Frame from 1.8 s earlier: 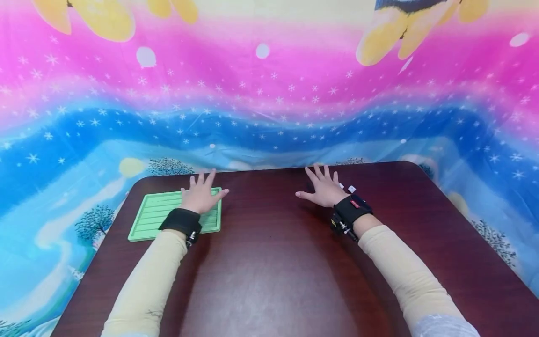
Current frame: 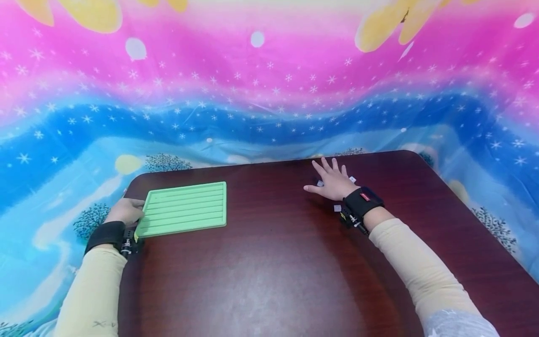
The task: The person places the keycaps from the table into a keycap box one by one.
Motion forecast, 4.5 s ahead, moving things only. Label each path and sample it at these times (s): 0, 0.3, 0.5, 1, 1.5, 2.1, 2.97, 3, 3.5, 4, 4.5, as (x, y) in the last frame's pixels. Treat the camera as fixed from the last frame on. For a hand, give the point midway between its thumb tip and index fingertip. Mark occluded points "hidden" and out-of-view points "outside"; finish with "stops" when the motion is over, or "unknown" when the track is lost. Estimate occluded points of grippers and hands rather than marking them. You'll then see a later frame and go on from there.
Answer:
green slotted keycap tray: hidden hidden (189, 208) (194, 210) (196, 210) (198, 208) (208, 210) (208, 211) (217, 212) (228, 213) (238, 216)

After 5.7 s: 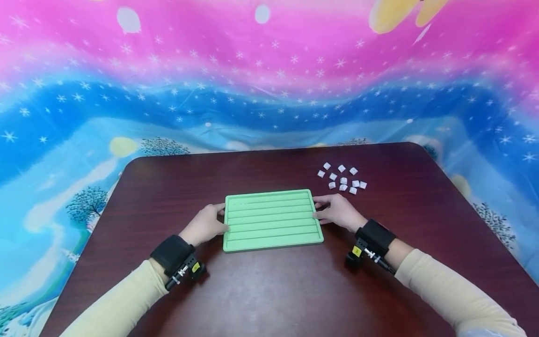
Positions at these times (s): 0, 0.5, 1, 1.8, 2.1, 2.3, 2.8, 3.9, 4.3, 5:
white keycap: (338, 199) (338, 199) (338, 199) (338, 199) (338, 199) (338, 199) (337, 199) (329, 194) (319, 194) (295, 200)
right hand: (315, 208) (319, 210) (320, 210) (322, 209) (330, 193) (338, 187) (340, 198) (331, 194) (320, 195) (296, 202)

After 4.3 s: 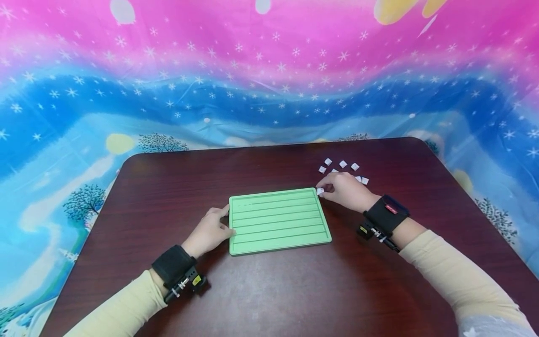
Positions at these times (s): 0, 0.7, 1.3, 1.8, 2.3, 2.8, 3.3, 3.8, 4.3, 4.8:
white keycap: (320, 191) (296, 198) (278, 205) (265, 209) (254, 211) (246, 212) (237, 214) stops
right hand: (322, 192) (298, 200) (278, 206) (264, 211) (255, 212) (246, 214) (237, 216) stops

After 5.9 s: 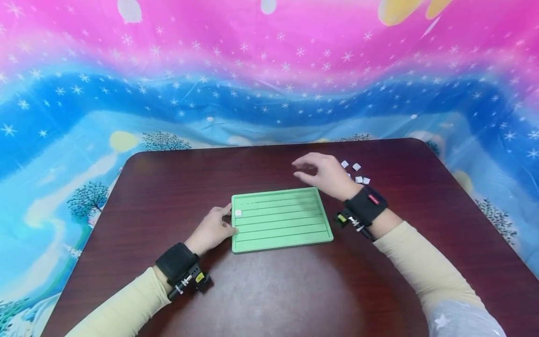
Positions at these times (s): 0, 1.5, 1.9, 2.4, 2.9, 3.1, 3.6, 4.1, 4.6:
white keycap: hidden (355, 186) (358, 187) (355, 187) (343, 190) (338, 191) (328, 194) (319, 196) (308, 200)
right hand: (297, 171) (358, 186) (360, 188) (357, 189) (346, 192) (340, 194) (329, 196) (320, 199) (309, 203)

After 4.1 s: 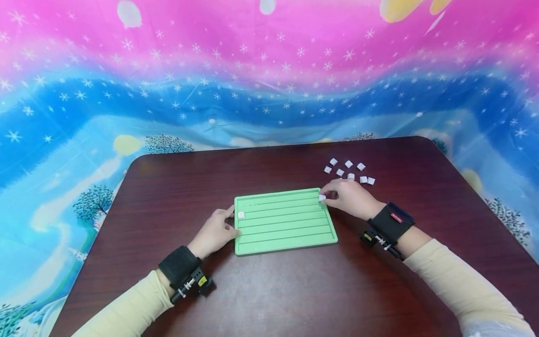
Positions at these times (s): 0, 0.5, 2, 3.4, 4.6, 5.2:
white keycap: (323, 198) (311, 201) (280, 206) (259, 211) (250, 214) (249, 214)
right hand: (324, 200) (313, 204) (282, 209) (259, 213) (251, 217) (250, 218)

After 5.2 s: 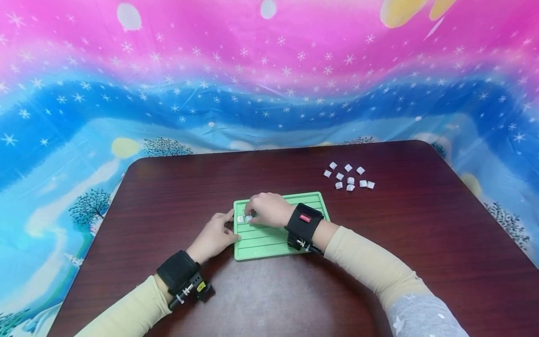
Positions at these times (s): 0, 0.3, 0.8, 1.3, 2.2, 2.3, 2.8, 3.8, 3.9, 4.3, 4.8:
white keycap: (349, 187) (349, 187) (349, 187) (349, 187) (349, 187) (349, 187) (350, 189) (351, 186) (351, 186) (346, 188) (334, 189)
right hand: (249, 222) (248, 222) (248, 221) (255, 212) (337, 174) (345, 175) (352, 187) (352, 186) (352, 186) (347, 189) (335, 192)

